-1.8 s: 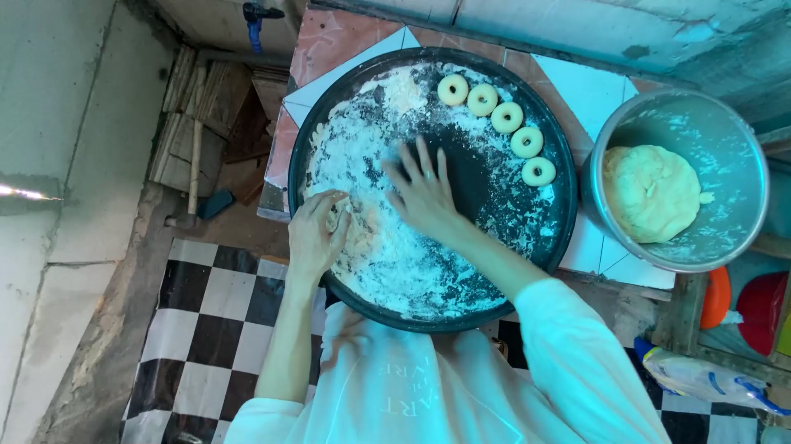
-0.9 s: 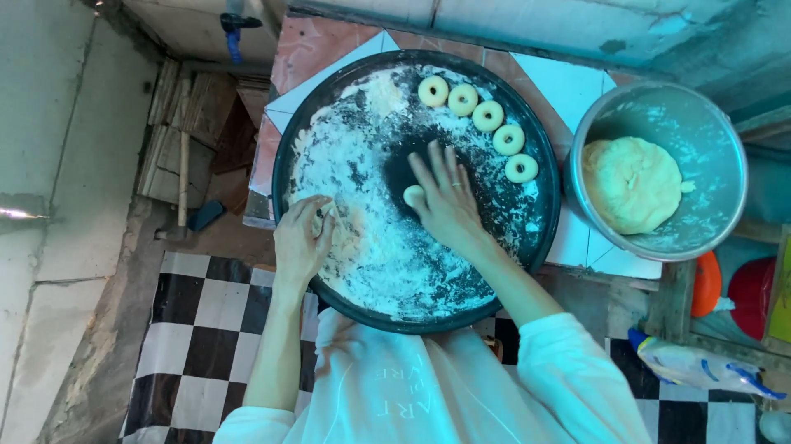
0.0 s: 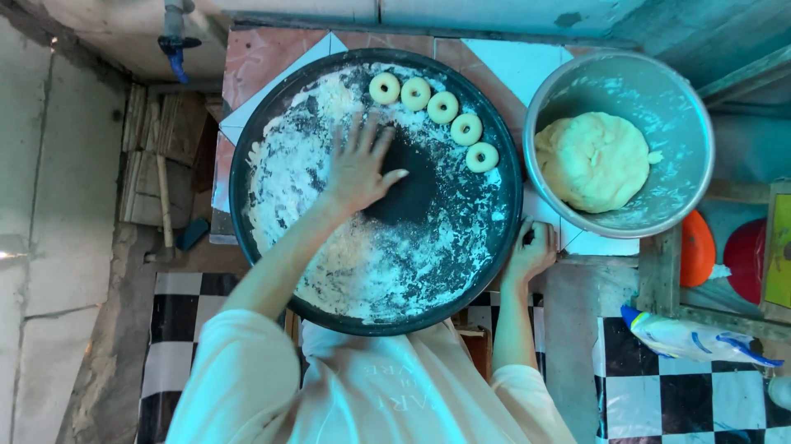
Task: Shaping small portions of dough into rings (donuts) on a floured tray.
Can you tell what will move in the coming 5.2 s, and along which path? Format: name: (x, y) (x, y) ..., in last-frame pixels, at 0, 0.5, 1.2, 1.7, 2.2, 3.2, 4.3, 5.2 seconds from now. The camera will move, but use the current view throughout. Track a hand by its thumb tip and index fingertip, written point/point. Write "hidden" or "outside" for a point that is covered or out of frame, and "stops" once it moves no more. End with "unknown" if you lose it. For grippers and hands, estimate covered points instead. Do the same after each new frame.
left hand: (411, 169)/(394, 130) (424, 160)/(404, 118) (399, 201)/(386, 148) (399, 168)/(384, 126) (414, 161)/(408, 121) (414, 157)/(398, 118) (386, 188)/(389, 151) (396, 154)/(376, 114)

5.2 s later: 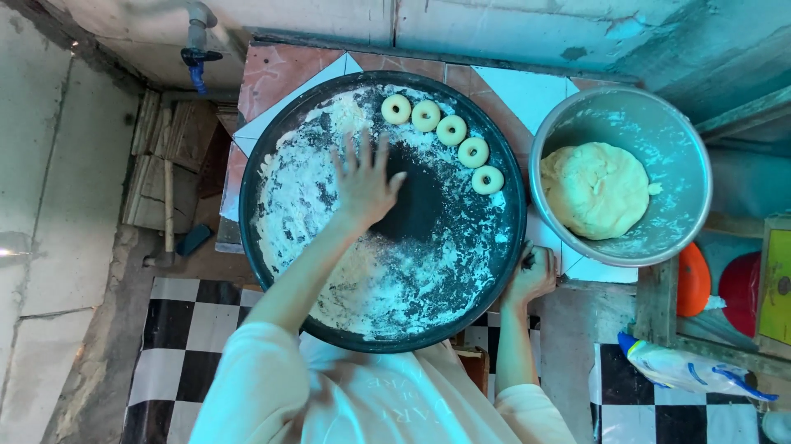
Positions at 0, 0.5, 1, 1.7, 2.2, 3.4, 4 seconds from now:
left hand: (404, 172)/(387, 133) (409, 172)/(386, 132) (412, 183)/(402, 140) (433, 239)/(455, 209) (447, 235)/(460, 205) (394, 215)/(410, 204) (379, 196)/(388, 158)
right hand: (534, 238)/(526, 260) (533, 236)/(527, 259) (532, 239)/(524, 263) (530, 238)/(522, 259) (529, 237)/(522, 255) (532, 239)/(524, 255) (484, 229)/(456, 220)

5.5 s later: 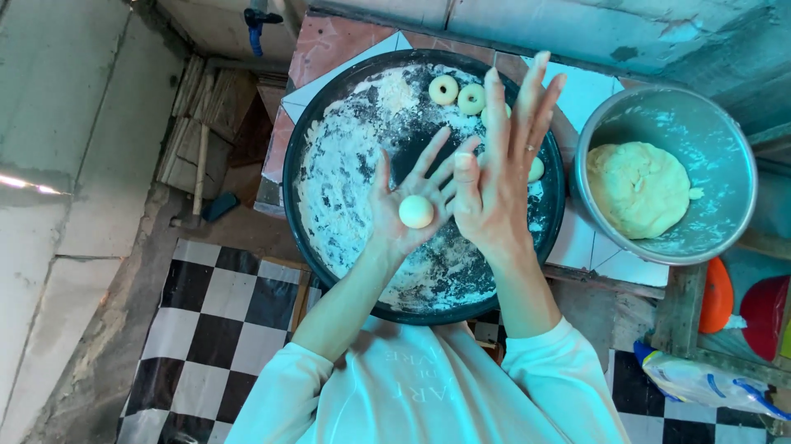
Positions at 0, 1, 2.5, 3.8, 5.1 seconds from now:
small dough ball: (417, 212) (407, 215) hidden (440, 196) (427, 207)
left hand: (381, 145)/(450, 129) (368, 162)/(429, 149) (379, 145)/(441, 130) (462, 246)/(461, 161) (455, 226)/(449, 183)
right hand: (467, 164)/(496, 79) (408, 156)/(411, 122) (409, 162)/(435, 114) (446, 201)/(448, 180) (421, 202)/(431, 180)

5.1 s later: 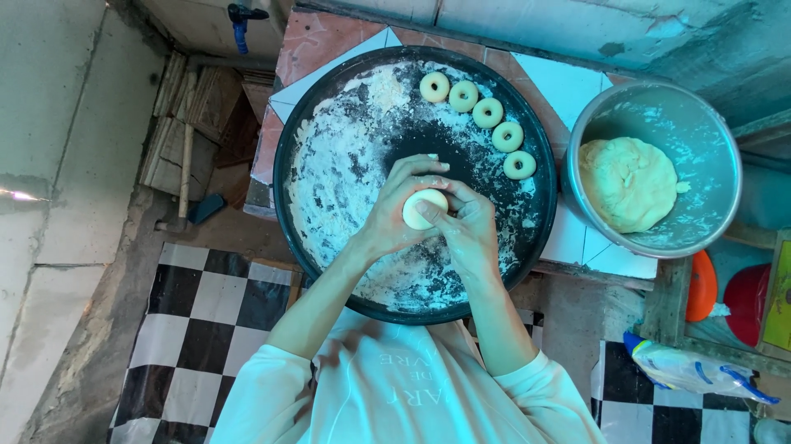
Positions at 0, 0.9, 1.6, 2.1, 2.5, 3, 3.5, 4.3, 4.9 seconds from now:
small dough ball: (425, 208) (416, 204) (437, 195) (434, 196) (429, 202) (428, 204) (424, 205) (419, 210) (425, 214)
left hand: (454, 228)/(447, 184) (440, 216)/(435, 177) (446, 211)/(439, 171) (453, 231)/(440, 163) (457, 217)/(448, 177) (455, 217)/(446, 180) (457, 217)/(444, 182) (448, 222)/(435, 188) (453, 225)/(439, 194)
right hand: (419, 204)/(428, 180) (403, 215)/(420, 171) (429, 194)/(448, 158) (446, 184)/(449, 157) (428, 203)/(443, 161) (421, 203)/(440, 159) (424, 199)/(440, 157) (410, 217)/(426, 166) (415, 216)/(429, 170)

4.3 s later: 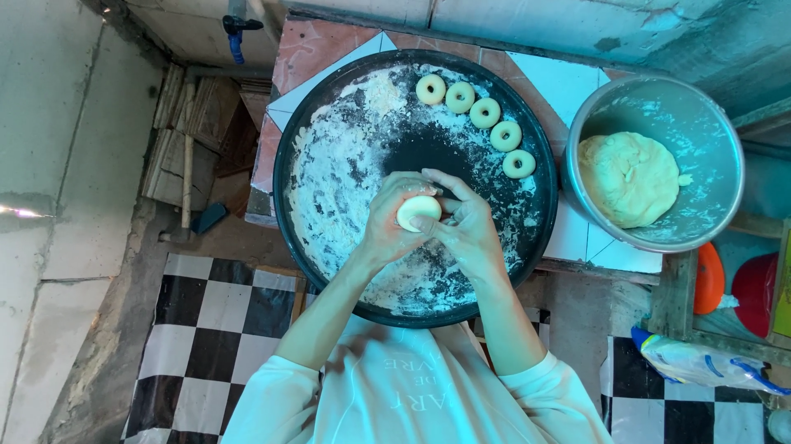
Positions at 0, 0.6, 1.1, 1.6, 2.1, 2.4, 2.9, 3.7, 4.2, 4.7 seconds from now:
small dough ball: (419, 213) (425, 218) (424, 208) (410, 211) (414, 210) (413, 207) (306, 219) (298, 220) (317, 221) (313, 216)
left hand: (449, 225)/(435, 191) (454, 228)/(439, 197) (453, 227)/(436, 183) (416, 201)/(421, 188) (418, 205)/(411, 190) (424, 211)/(416, 194) (302, 216)/(306, 202) (282, 221)/(293, 203) (302, 221)/(313, 206) (298, 216)/(309, 199)
right hand: (410, 222)/(425, 169) (415, 220)/(428, 174) (422, 216)/(437, 163) (415, 221)/(415, 173) (426, 207)/(438, 166) (424, 211)/(428, 179) (367, 153)/(349, 125) (368, 251)/(351, 232) (371, 245)/(374, 239) (378, 247)/(386, 255)

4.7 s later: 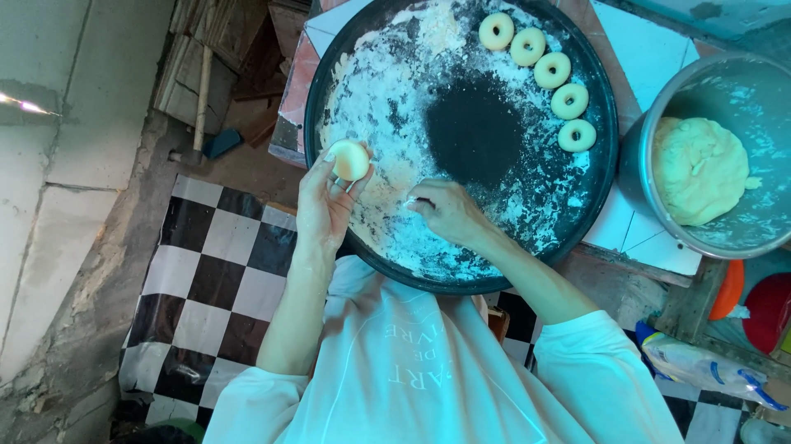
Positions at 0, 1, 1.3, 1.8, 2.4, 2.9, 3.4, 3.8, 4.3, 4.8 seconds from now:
small dough ball: (347, 160) (339, 165) (350, 168) (359, 173) (350, 160) (414, 167) (393, 162) (337, 163) (369, 166) (401, 180)
left hand: (333, 159)/(346, 141) (323, 163)/(333, 148) (336, 165)/(348, 150) (362, 173)/(363, 155) (319, 160)/(340, 143) (390, 165)/(404, 159) (375, 156)/(389, 147) (323, 144)/(332, 138) (332, 154)/(367, 132) (377, 170)/(406, 150)
right hand: (409, 204)/(416, 214) (404, 150)/(404, 141) (445, 29)/(449, 16) outside (397, 191)/(386, 170) (419, 166)/(414, 168) (439, 149)/(429, 143) (424, 214)/(420, 187) (420, 212)/(406, 198) (410, 207)/(404, 188)

